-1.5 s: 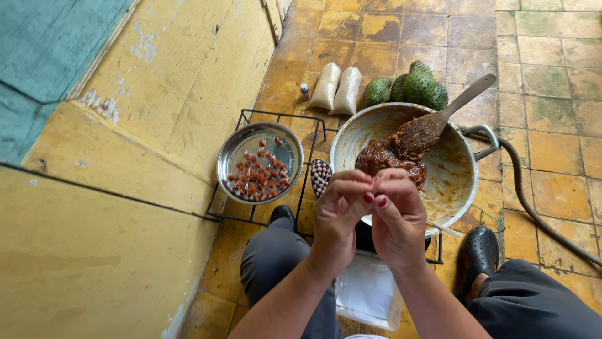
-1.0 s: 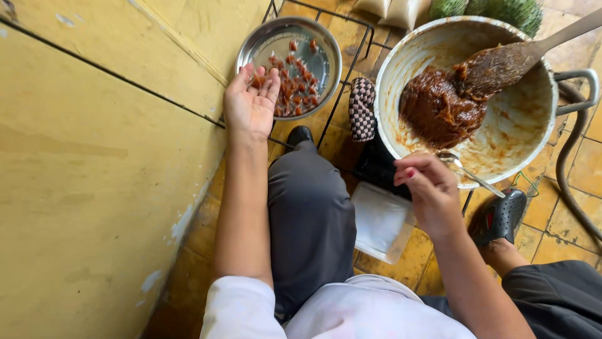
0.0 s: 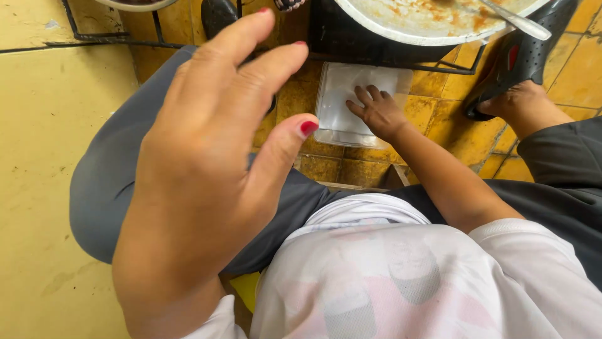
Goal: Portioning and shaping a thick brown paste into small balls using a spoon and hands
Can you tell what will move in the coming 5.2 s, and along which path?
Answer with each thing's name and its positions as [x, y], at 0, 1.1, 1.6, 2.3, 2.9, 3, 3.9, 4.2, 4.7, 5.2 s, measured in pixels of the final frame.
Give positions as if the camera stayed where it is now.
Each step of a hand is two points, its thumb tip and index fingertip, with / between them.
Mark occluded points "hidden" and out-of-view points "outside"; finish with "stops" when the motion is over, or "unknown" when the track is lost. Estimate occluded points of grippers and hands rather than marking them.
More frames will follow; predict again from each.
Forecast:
small metal spoon: [503, 13] [503, 13] outside outside outside outside outside outside outside outside
small clear plastic wrapper: [362, 102] hidden [307, 77] [178, 18] [95, 24] [85, 23] [150, 16] [174, 16] [169, 9] [188, 8]
left hand: [301, 110]/[294, 51] [338, 134]/[327, 51] [302, 81]/[296, 54] [176, 86]/[178, 35] [104, 120]/[132, 65] [105, 113]/[110, 60] [158, 95]/[170, 51] [179, 95]/[189, 56] [158, 93]/[176, 55] [172, 94]/[196, 54]
right hand: [370, 116]/[348, 103] [358, 104]/[349, 106] outside outside outside outside outside outside outside outside

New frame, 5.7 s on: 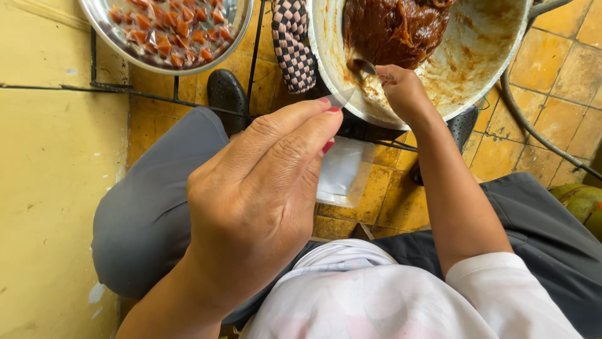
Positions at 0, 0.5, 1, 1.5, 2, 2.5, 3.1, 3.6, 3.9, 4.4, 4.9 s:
small metal spoon: [367, 68] [370, 59] [365, 71] [369, 73] [364, 77] [363, 60] [357, 66] [360, 71] [362, 75] [444, 11] [412, 85]
small clear plastic wrapper: [340, 98] [345, 100] [334, 92] [337, 89] [335, 92] [331, 92] [338, 82] [327, 79] [331, 56] [316, 65] [404, 71]
small ball of brown paste: [354, 66] [355, 59] [349, 70] [353, 72] [348, 76] [351, 61] [345, 65] [347, 70] [347, 73] outside [393, 69]
left hand: [316, 133]/[340, 116] [319, 138]/[342, 121] [307, 131]/[328, 114] [311, 126]/[334, 112] [308, 128]/[331, 113] [306, 128]/[330, 114] [306, 120]/[336, 102] [290, 115]/[329, 109] [293, 102]/[325, 79] [318, 98]/[331, 49] [377, 112]/[370, 34]
right hand: [388, 83]/[373, 73] [396, 76]/[382, 58] [390, 82]/[373, 72] [392, 84]/[380, 73] [390, 90]/[371, 79] [391, 77]/[374, 57] [380, 83]/[369, 69] [383, 83]/[372, 71] [384, 87]/[370, 76] [455, 62]/[459, 25] [429, 134]/[437, 99]

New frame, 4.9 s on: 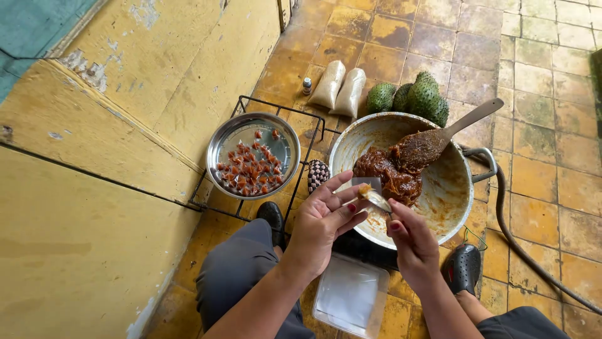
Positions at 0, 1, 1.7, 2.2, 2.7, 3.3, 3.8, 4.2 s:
small metal spoon: [378, 201] [376, 216] [427, 201] hidden hidden hidden hidden hidden
small clear plastic wrapper: [366, 189] [355, 200] [334, 190] [350, 196] [364, 200] [368, 217] [376, 222] [382, 223]
small ball of brown paste: [364, 190] [355, 205] [335, 191] [350, 197] [363, 205] [369, 217] [380, 221] [376, 219]
left hand: [354, 205]/[351, 175] [344, 215]/[337, 179] [318, 199]/[317, 180] [332, 200]/[333, 184] [346, 206]/[350, 194] [359, 212]/[361, 212] [385, 235]/[382, 212] [376, 229]/[375, 210]
right hand: [393, 229]/[391, 208] [386, 229]/[386, 218] [444, 224]/[434, 210] [387, 209]/[376, 197] [374, 219]/[371, 208] [398, 227]/[373, 215] [402, 232]/[396, 208] [395, 229]/[399, 231]

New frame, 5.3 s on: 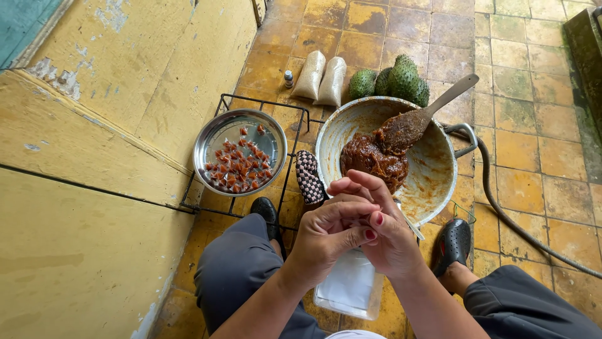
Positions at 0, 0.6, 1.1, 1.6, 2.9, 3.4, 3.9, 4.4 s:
small clear plastic wrapper: hidden [366, 233] [370, 236] [363, 208] [369, 214] [375, 206] [367, 204] [355, 190]
small ball of brown paste: hidden [366, 224] [370, 225] [363, 208] [369, 216] [366, 207] [364, 199] [361, 192]
left hand: [373, 233]/[376, 210] [357, 217]/[365, 212] [359, 218]/[362, 217] [351, 207]/[354, 195] [359, 205]/[352, 181] [371, 218]/[371, 208] [357, 206]/[364, 201] [351, 195]/[348, 174]
right hand: [376, 215]/[350, 176] [380, 217]/[375, 221] [380, 213]/[375, 219] [370, 220]/[369, 199] [384, 209]/[375, 205] [385, 215]/[384, 212] [386, 211]/[378, 205] [366, 193]/[367, 189]

